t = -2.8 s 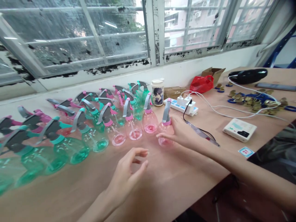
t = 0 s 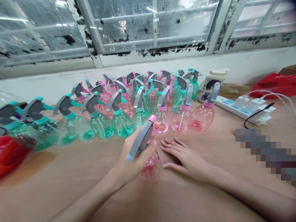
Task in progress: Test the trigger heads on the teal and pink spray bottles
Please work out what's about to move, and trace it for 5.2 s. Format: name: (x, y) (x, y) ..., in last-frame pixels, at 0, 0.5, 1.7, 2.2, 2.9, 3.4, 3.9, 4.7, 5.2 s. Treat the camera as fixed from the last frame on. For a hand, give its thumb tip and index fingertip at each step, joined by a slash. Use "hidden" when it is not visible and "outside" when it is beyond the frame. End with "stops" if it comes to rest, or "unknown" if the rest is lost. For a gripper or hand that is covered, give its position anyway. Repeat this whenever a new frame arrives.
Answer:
left hand: (155, 142)/(154, 139) (154, 143)/(151, 144) (152, 144)/(148, 144) (151, 145)/(149, 143) (149, 145)/(153, 141) (149, 146)/(149, 145) (149, 146)/(147, 145) (151, 145)/(150, 142) (150, 145)/(146, 146)

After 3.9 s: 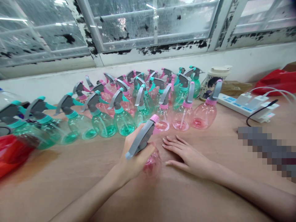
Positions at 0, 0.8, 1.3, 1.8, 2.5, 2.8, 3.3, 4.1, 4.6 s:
pink spray bottle: (150, 154) (149, 153) (148, 155) (149, 154) (161, 152) (205, 147) (232, 120) (229, 117) (227, 114)
left hand: (151, 143)/(148, 142) (153, 142)/(152, 140) (152, 143)/(148, 143) (152, 142)/(152, 140) (170, 137)/(168, 136) (225, 144)/(216, 115) (204, 154)/(197, 135) (189, 157)/(187, 136) (113, 179)/(112, 160)
right hand: (168, 165)/(161, 145) (168, 165)/(161, 145) (167, 165)/(161, 145) (167, 165)/(161, 145) (167, 182)/(167, 144) (199, 167)/(202, 145) (232, 127)/(235, 117) unknown

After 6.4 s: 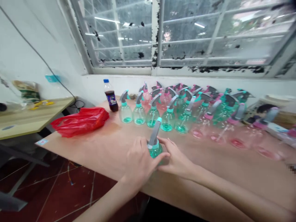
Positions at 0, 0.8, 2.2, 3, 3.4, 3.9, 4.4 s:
teal spray bottle: (155, 143) (181, 158) (185, 155) stops
left hand: (166, 151)/(151, 145) (209, 145)/(209, 135) (214, 138)/(216, 130) (211, 138)/(213, 133) (213, 137)/(214, 131) stops
right hand: (154, 170)/(154, 139) (202, 179)/(195, 144) (207, 160)/(203, 145) stops

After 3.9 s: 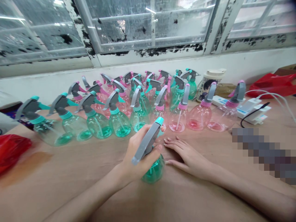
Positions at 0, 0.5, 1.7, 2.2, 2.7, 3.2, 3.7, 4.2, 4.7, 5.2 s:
teal spray bottle: (152, 159) (152, 160) (151, 161) (152, 159) (152, 158) (151, 159) (152, 160) (152, 160) (148, 166) (48, 192)
left hand: (159, 146)/(160, 134) (158, 147)/(160, 137) (158, 148)/(155, 146) (159, 144)/(162, 132) (160, 145)/(162, 131) (155, 146)/(155, 144) (158, 146)/(160, 133) (161, 146)/(162, 130) (154, 169)/(150, 154) (47, 189)/(49, 173)

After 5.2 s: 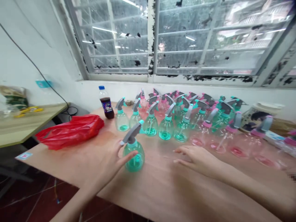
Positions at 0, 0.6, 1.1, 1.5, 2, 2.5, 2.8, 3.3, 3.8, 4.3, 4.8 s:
teal spray bottle: (134, 152) (104, 128) (107, 121) (108, 119) (108, 115) stops
teal spray bottle: (122, 118) (122, 118) (121, 119) (120, 121) (121, 137) (158, 162) (181, 173) (196, 158) (197, 156) stops
left hand: (135, 149)/(131, 141) (106, 125)/(104, 122) (107, 117)/(106, 113) (109, 116)/(106, 112) (100, 127)/(98, 124) (172, 160)/(164, 133) (197, 156)/(191, 143) (204, 146)/(207, 134) (205, 144)/(205, 145) (205, 143)/(205, 140) (205, 144)/(207, 137)
right hand: (178, 161)/(175, 154) (119, 123)/(121, 115) (116, 117)/(121, 111) (117, 118)/(120, 114) (117, 135)/(123, 130) (160, 161)/(160, 154) (182, 178)/(187, 166) (205, 162)/(201, 156) (200, 162)/(196, 154) stops

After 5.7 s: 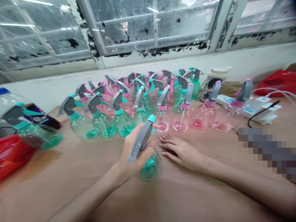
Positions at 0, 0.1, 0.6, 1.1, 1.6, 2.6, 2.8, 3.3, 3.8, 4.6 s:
left hand: (152, 141)/(150, 141) (153, 142)/(153, 140) (152, 141)/(155, 131) (153, 142)/(154, 139) (152, 141)/(157, 132) (151, 140)/(154, 135) (151, 140)/(152, 138) (151, 140)/(155, 127) (152, 139)/(154, 130) (154, 140)/(153, 138)

